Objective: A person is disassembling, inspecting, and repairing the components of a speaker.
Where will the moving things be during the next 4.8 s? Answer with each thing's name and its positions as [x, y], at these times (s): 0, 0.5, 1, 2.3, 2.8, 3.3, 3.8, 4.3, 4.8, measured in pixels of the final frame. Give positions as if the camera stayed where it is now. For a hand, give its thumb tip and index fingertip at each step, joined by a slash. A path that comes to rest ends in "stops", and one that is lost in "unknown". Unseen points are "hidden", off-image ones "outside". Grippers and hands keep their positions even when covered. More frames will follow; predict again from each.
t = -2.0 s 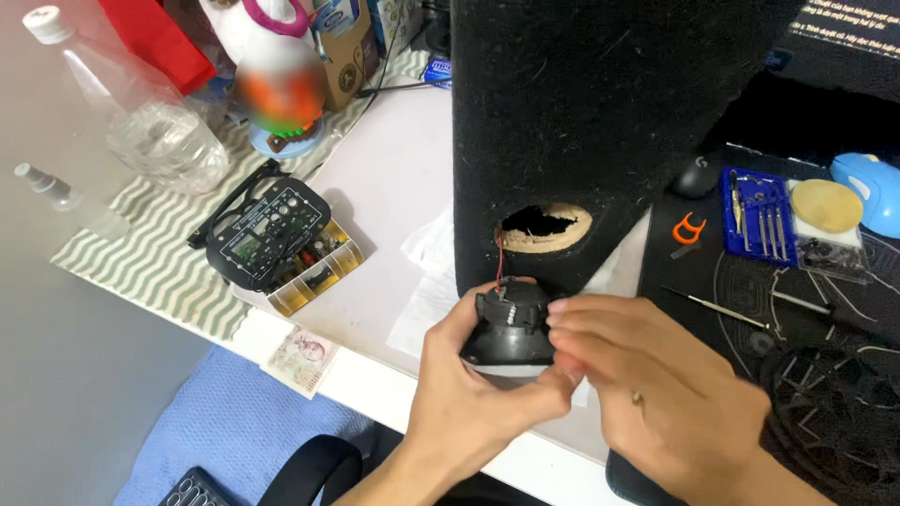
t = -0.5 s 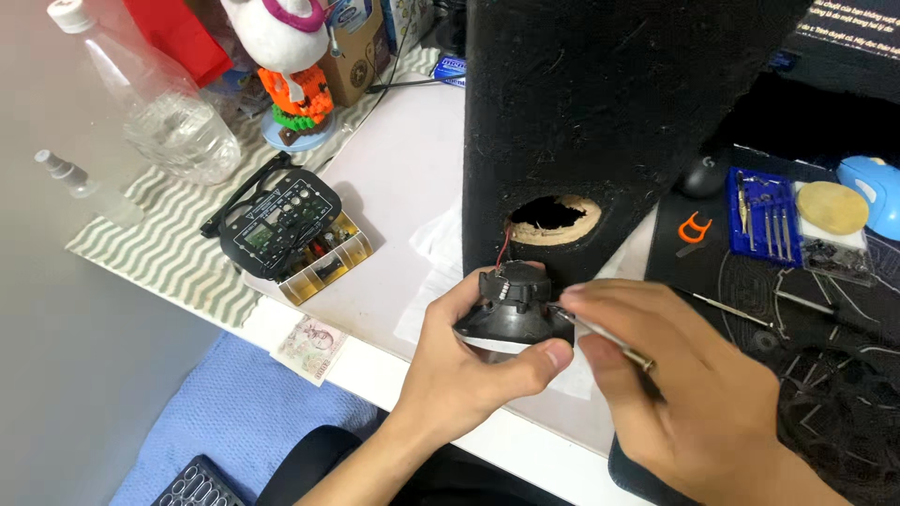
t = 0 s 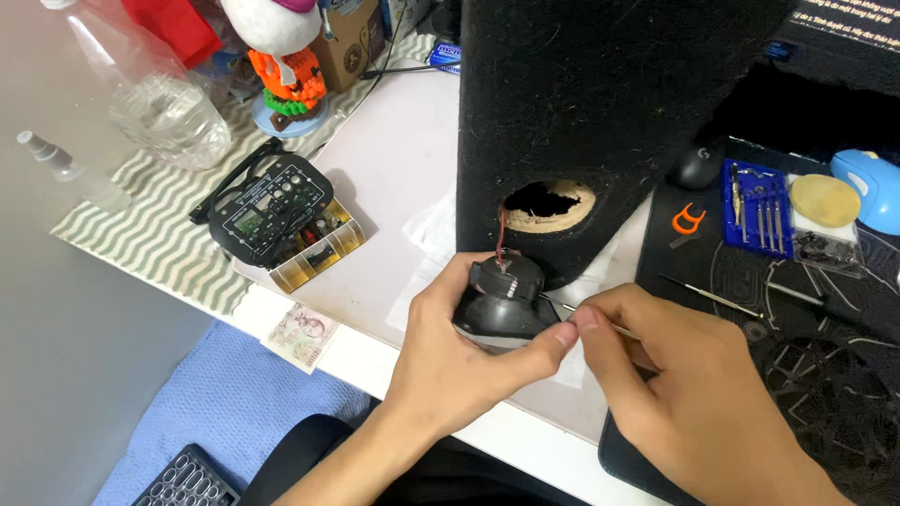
thin metal precision screwdriver: [588, 319] [554, 319] [554, 319] [554, 303] [550, 303] [550, 305] [557, 308] [557, 297] [563, 302]
left hand: [571, 328]/[527, 281] [564, 353]/[502, 286] [566, 360]/[502, 292] [536, 310]/[513, 288] [534, 305]/[511, 285] [542, 318]/[503, 283] [552, 327]/[511, 283] [545, 308]/[510, 282] [551, 319]/[519, 273]
right hand: [588, 328]/[579, 346] [572, 334]/[557, 346] [575, 336]/[578, 358] [576, 322]/[570, 331] [570, 323]/[565, 336] [574, 334]/[566, 322] [583, 327]/[586, 341] [585, 320]/[571, 319] [591, 324]/[576, 312]

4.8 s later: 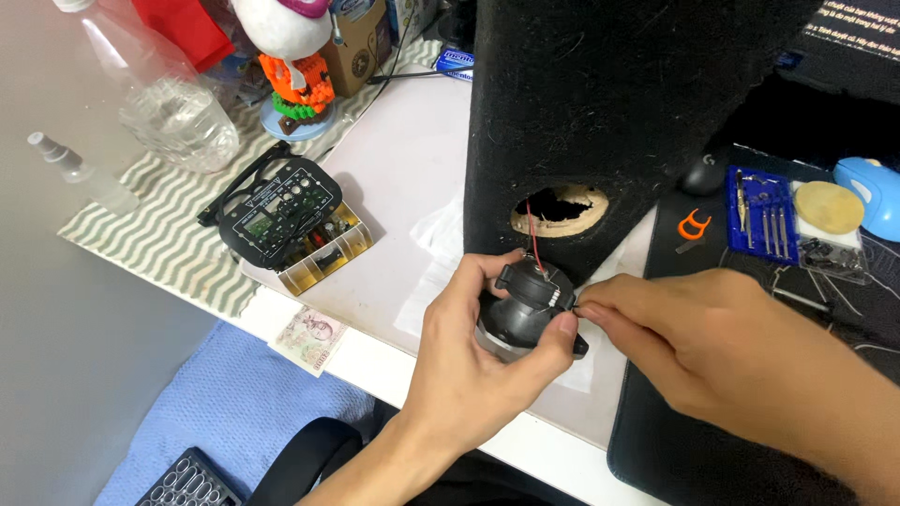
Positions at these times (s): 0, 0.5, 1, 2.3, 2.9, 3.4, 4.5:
thin metal precision screwdriver: [575, 306] [578, 297] hidden hidden [621, 293] hidden [587, 316]
left hand: [567, 323]/[533, 277] [589, 313]/[540, 298] [612, 340]/[514, 281] [606, 331]/[537, 297] [592, 331]/[550, 288] [569, 314]/[548, 292] [525, 309]/[561, 278]
right hand: [604, 329]/[588, 317] [604, 317]/[594, 328] [631, 309]/[616, 295] [566, 287]/[560, 277] [588, 304]/[572, 261] [590, 315]/[592, 238] [608, 330]/[592, 315]

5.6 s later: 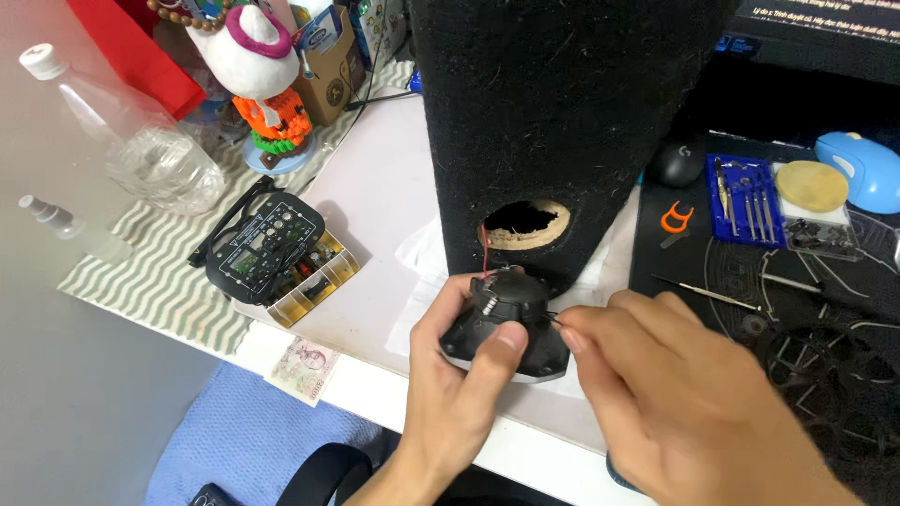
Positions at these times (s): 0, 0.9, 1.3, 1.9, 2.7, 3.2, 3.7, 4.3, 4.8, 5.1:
black and silver horn tweeter: [505, 322] [509, 315] [517, 338] [513, 335] [503, 348] [506, 364] [511, 358] [504, 349] [507, 347] [511, 351]
thin metal precision screwdriver: [557, 320] [557, 316] [607, 345] [596, 361] [658, 348] [624, 365] [561, 344] [594, 369] [611, 352] [623, 340]
left hand: [516, 325]/[520, 299] [518, 317]/[524, 293] [501, 323]/[549, 299] [508, 332]/[536, 289] [465, 327]/[542, 306] [478, 355]/[538, 314] [508, 364]/[534, 303] [490, 343]/[527, 296] [477, 318]/[538, 327] [479, 316]/[535, 318]
right hand: [578, 347]/[567, 336] [577, 338]/[554, 327] [588, 349]/[564, 336] [583, 367]/[568, 337] [623, 345]/[601, 349] [583, 360]/[570, 375] [573, 370]/[563, 369] [569, 361]/[550, 343] [559, 346]/[545, 301] [562, 341]/[536, 301]

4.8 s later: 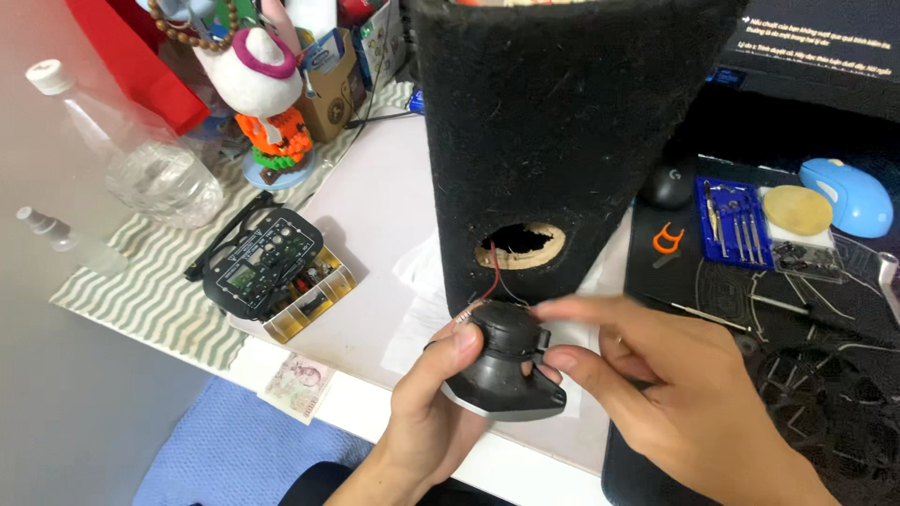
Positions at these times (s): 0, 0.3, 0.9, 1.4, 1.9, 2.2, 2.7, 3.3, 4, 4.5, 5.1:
black and silver horn tweeter: [503, 361] [508, 365] [507, 359] [500, 368] [489, 369] [490, 366] [495, 339] [500, 339] [510, 343] [519, 365] [526, 357]
thin metal precision screwdriver: [605, 367] [617, 355] [614, 379] [607, 410] [590, 401] [596, 403] [614, 361] [596, 408] [626, 413] [634, 386] [641, 360]
left hand: [475, 332]/[535, 342] [477, 330]/[532, 332] [483, 347]/[539, 324] [466, 353]/[545, 346] [453, 340]/[528, 348] [455, 334]/[541, 339] [461, 298]/[542, 322] [465, 299]/[534, 321] [469, 299]/[535, 314] [482, 321]/[550, 318] [558, 388]/[536, 342]
right hand: [555, 361]/[541, 316] [558, 356]/[533, 316] [559, 340]/[536, 307] [561, 349]/[541, 317] [551, 340]/[536, 312] [552, 343]/[537, 314] [557, 328]/[546, 294] [559, 358]/[545, 333] [564, 349]/[559, 332] [580, 360]/[561, 353] [583, 332]/[567, 305]

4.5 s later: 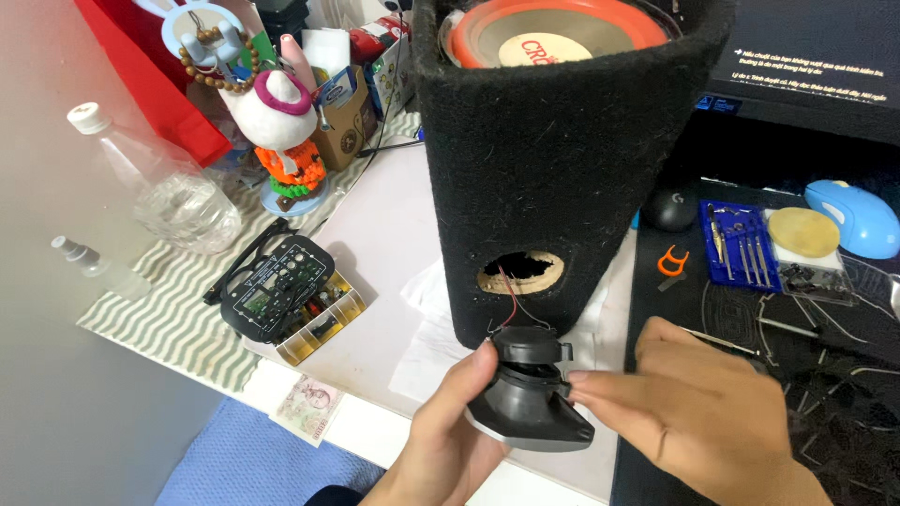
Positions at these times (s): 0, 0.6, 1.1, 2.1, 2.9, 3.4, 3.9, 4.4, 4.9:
black and silver horn tweeter: [527, 391] [534, 383] [544, 377] [556, 381] [548, 371] [542, 369] [539, 380] [557, 399] [562, 358]
thin metal precision screwdriver: [641, 412] [647, 386] [634, 399] [649, 389] [648, 386] [648, 384] [666, 411] [662, 425] [646, 333]
left hand: [490, 347]/[557, 344] [564, 415]/[542, 368] [594, 416]/[530, 368] [557, 386]/[557, 371] [528, 377]/[527, 355] [525, 398]/[514, 322] [526, 391]/[529, 330] [516, 362]/[541, 338] [500, 338]/[534, 313]
right hand: [587, 387]/[568, 379] [591, 358]/[574, 331] [592, 352]/[579, 335] [596, 342]/[597, 332] [596, 334]/[592, 319] [595, 362]/[591, 322] [599, 370]/[594, 346] [611, 362]/[592, 346] [600, 326]/[597, 334]

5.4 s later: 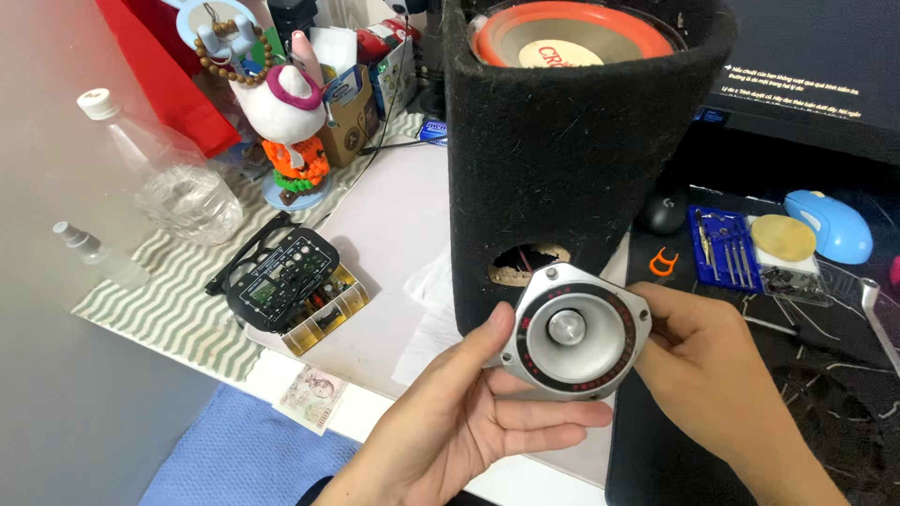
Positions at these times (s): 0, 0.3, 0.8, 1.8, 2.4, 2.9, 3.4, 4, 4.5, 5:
black and silver horn tweeter: [574, 332] [561, 326] [555, 326] [582, 365] [579, 371] [579, 373] [588, 376] [573, 360] [560, 346] [556, 345]
thin metal precision screwdriver: [651, 341] [653, 347] [657, 355] [697, 368] [697, 368] [697, 368] hidden hidden hidden hidden
left hand: [504, 306]/[589, 346] [496, 307]/[573, 328] [494, 312]/[575, 337] [576, 394]/[554, 318] [556, 393]/[550, 296] [541, 385]/[558, 297] [543, 389]/[533, 287] [559, 392]/[527, 308] [532, 356]/[538, 314] [526, 359]/[535, 315]
right hand: [625, 331]/[601, 346] [635, 319]/[617, 309] [661, 367]/[645, 334] [555, 436]/[611, 318] [557, 439]/[608, 315] [518, 426]/[616, 331] [539, 402]/[630, 332] [531, 420]/[607, 307] [532, 380]/[587, 311] [532, 388]/[581, 308]

